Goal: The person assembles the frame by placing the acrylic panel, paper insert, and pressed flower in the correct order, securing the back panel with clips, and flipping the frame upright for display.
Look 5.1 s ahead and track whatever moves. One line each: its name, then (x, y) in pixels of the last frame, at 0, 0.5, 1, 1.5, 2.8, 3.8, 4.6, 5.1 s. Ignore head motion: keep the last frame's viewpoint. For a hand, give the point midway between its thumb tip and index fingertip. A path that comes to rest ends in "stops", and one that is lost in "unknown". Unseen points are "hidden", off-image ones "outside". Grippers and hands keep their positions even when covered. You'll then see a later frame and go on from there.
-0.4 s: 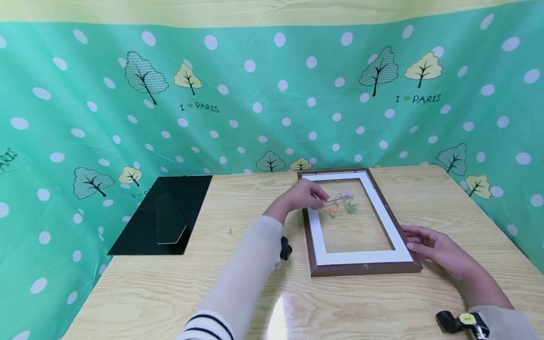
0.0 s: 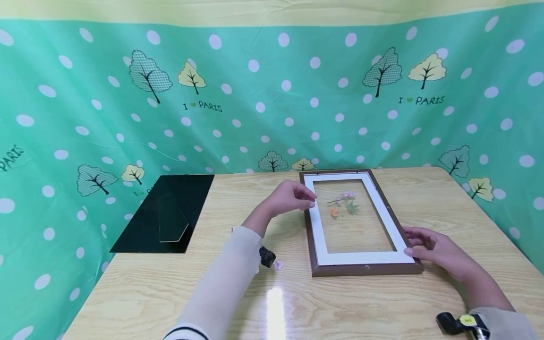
small pink pressed blossom: (279, 264) (279, 264) (279, 264) (279, 264) (278, 264) (283, 257) (311, 233) (329, 219)
left hand: (312, 203) (297, 217) (282, 227) (276, 244) (275, 267) (281, 259) (309, 232) (326, 217)

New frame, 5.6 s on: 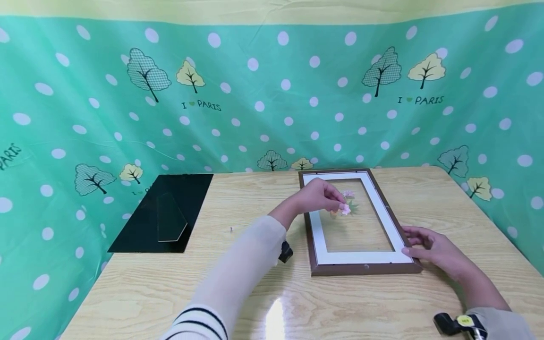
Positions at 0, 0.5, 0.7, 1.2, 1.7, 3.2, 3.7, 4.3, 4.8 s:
small pink pressed blossom: (345, 209) (351, 203) (348, 203) (352, 212) (348, 217) stops
left hand: (342, 207) (348, 202) (345, 201) (350, 211) (346, 216) (327, 244) (324, 257) (322, 251) (294, 234)

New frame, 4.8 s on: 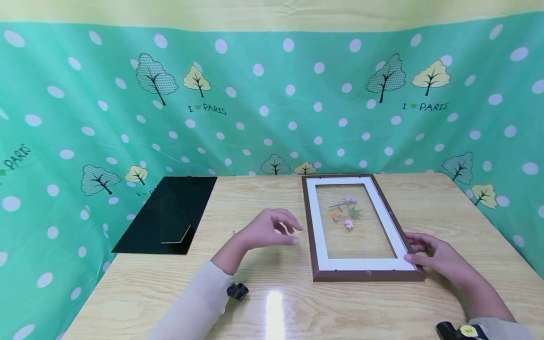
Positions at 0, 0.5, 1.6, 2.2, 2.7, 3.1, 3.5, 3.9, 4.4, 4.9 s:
black back panel with stand: (172, 213) (172, 213) (172, 213) (172, 213) (172, 213) (171, 213) (171, 214) (169, 214) (173, 208) (186, 205)
left hand: (297, 238) (257, 228) (174, 208) (150, 219) (138, 229) (136, 234) (134, 237) (127, 231) (125, 219) (135, 216)

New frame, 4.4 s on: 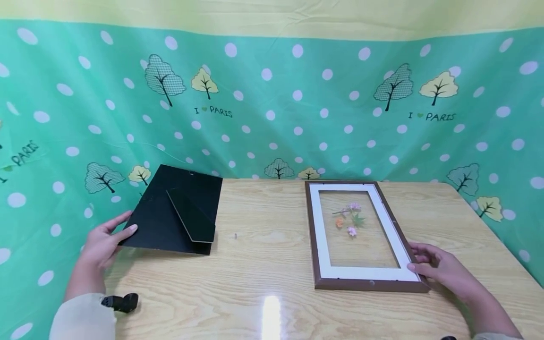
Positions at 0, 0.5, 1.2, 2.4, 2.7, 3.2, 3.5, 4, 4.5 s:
black back panel with stand: (177, 209) (190, 207) (210, 198) (281, 192) (305, 192) (330, 196) (341, 192) (358, 201) (366, 218)
left hand: (128, 219) (138, 216) (157, 211) (228, 199) (253, 199) (280, 207) (292, 211) (310, 220) (321, 232)
right hand: (408, 255) (408, 255) (407, 255) (402, 232) (378, 228) (376, 219) (387, 218) (407, 223) (413, 233)

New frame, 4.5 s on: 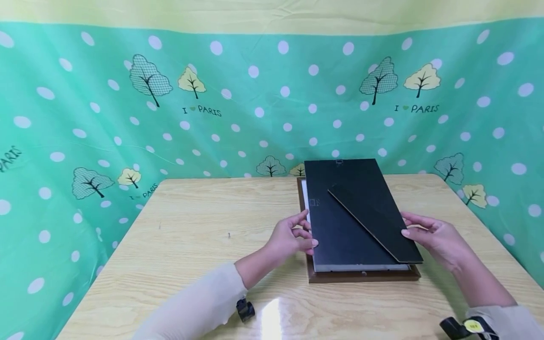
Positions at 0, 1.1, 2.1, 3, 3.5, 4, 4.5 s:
black back panel with stand: (355, 211) (351, 221) (348, 216) (348, 217) (346, 217) (337, 221) (330, 222)
brown picture frame with white mat: (351, 226) (351, 226) (351, 226) (351, 226) (347, 220) (338, 224) (330, 225)
left hand: (312, 226) (312, 236) (312, 237) (310, 236) (306, 234) (293, 236) (282, 235)
right hand: (401, 223) (395, 231) (389, 227) (395, 226) (389, 236) (379, 240) (372, 240)

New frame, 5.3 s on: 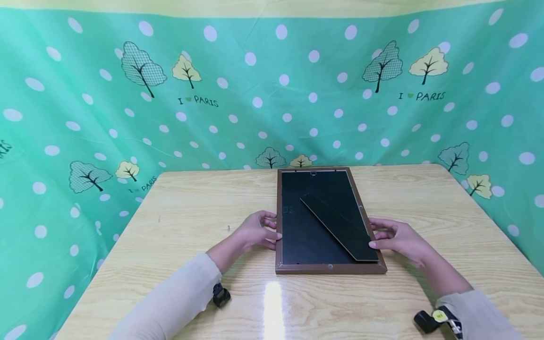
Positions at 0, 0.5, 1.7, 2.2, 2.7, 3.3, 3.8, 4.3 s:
left hand: (276, 228) (277, 228) (286, 241) (287, 241) (285, 241) (276, 200) stops

